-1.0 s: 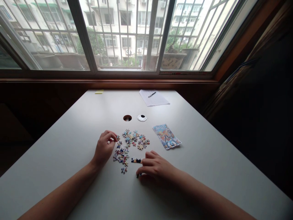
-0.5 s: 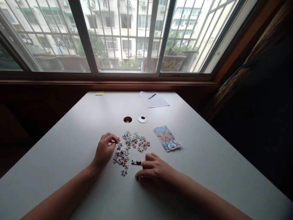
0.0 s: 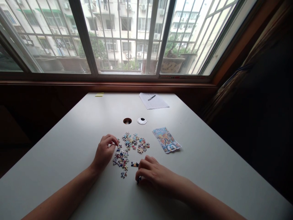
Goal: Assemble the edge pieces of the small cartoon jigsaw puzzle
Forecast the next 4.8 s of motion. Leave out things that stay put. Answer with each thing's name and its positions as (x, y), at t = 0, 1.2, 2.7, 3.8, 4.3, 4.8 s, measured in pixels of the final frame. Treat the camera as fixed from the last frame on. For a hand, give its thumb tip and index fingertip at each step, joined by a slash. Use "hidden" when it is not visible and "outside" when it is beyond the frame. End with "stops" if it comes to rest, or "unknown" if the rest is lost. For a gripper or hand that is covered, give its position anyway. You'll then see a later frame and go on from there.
right hand: (140, 182)/(137, 181) (149, 155)/(147, 154) (152, 154)/(142, 148) (148, 154)/(145, 152) (150, 150)/(148, 150) (151, 149)/(147, 146)

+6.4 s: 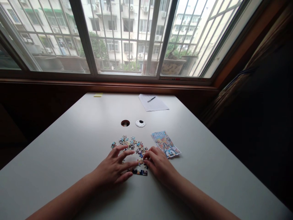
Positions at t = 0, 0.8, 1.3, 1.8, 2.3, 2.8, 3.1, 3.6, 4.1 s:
orange patterned puzzle piece: (140, 163) (136, 158) stops
left hand: (129, 172)/(139, 163) (128, 166)/(136, 159) (117, 148)/(121, 146) (107, 138)/(111, 136) (104, 139)/(108, 138) (105, 140)/(109, 140) (106, 140)/(109, 140) (107, 142)/(110, 141) (109, 144)/(112, 144)
right hand: (146, 160)/(144, 160) (149, 158)/(147, 158) (151, 156)/(144, 149) (151, 157)/(145, 151) (150, 157)/(145, 153) stops

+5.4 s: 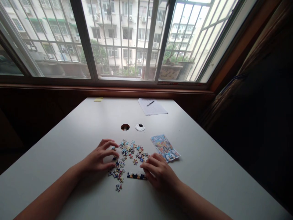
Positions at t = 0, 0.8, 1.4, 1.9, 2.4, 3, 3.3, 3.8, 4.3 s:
right hand: (146, 169)/(141, 168) (146, 170)/(141, 169) (147, 169)/(142, 168) (151, 161)/(148, 164) (150, 163)/(147, 166) (149, 166)/(147, 169) (149, 167)/(146, 170) stops

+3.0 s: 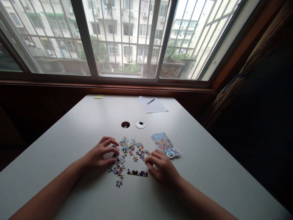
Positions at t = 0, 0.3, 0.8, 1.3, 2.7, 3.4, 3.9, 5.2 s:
joined strip of puzzle edge pieces: (137, 173) (137, 173) (137, 173) (137, 173) (135, 176) (135, 177) (137, 176) (139, 179)
left hand: (115, 160)/(119, 156) (115, 160)/(119, 155) (116, 161)/(121, 156) (119, 162)/(121, 159) (129, 171)/(131, 172) (126, 180)/(133, 180) stops
right hand: (150, 163)/(147, 166) (149, 164)/(146, 167) (149, 165)/(146, 168) (149, 166)/(146, 169) (140, 179)/(137, 174) (141, 176)/(138, 173) (142, 172)/(137, 168) (143, 170)/(139, 168)

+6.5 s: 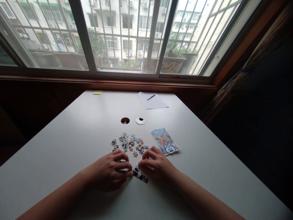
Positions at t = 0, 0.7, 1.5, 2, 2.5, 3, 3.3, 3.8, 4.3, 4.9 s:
joined strip of puzzle edge pieces: (139, 175) (139, 175) (134, 166) (134, 166) (135, 166) (135, 166) (135, 166) (135, 166) (136, 166) (137, 168)
blue and white puzzle piece: (136, 169) (136, 169) (133, 162) (133, 162) (133, 162) (133, 162) (133, 162) (133, 162) (133, 162) (135, 164)
left hand: (126, 178)/(136, 177) (127, 179)/(137, 174) (123, 161)/(129, 159) (121, 159)/(128, 158) (122, 163)/(129, 163) (123, 166)/(131, 166) (124, 167)/(131, 166) (124, 167)/(131, 166) (124, 172)/(134, 169) (125, 173)/(136, 172)
right hand: (142, 167)/(139, 167) (142, 167)/(139, 166) (144, 167)/(140, 162) (143, 168)/(141, 164) (143, 167)/(141, 165) (143, 167)/(142, 165) (143, 168)/(142, 165) (143, 167)/(142, 165) (144, 164)/(137, 158) (143, 166)/(135, 160)

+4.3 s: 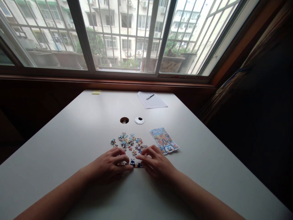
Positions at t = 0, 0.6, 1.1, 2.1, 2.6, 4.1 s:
joined strip of puzzle edge pieces: (135, 165) (136, 168) (138, 171) (138, 172) stops
blue and white puzzle piece: (132, 161) (134, 163) (136, 165) stops
right hand: (143, 163)/(136, 158) (142, 165)/(135, 160) (141, 163)/(138, 162) stops

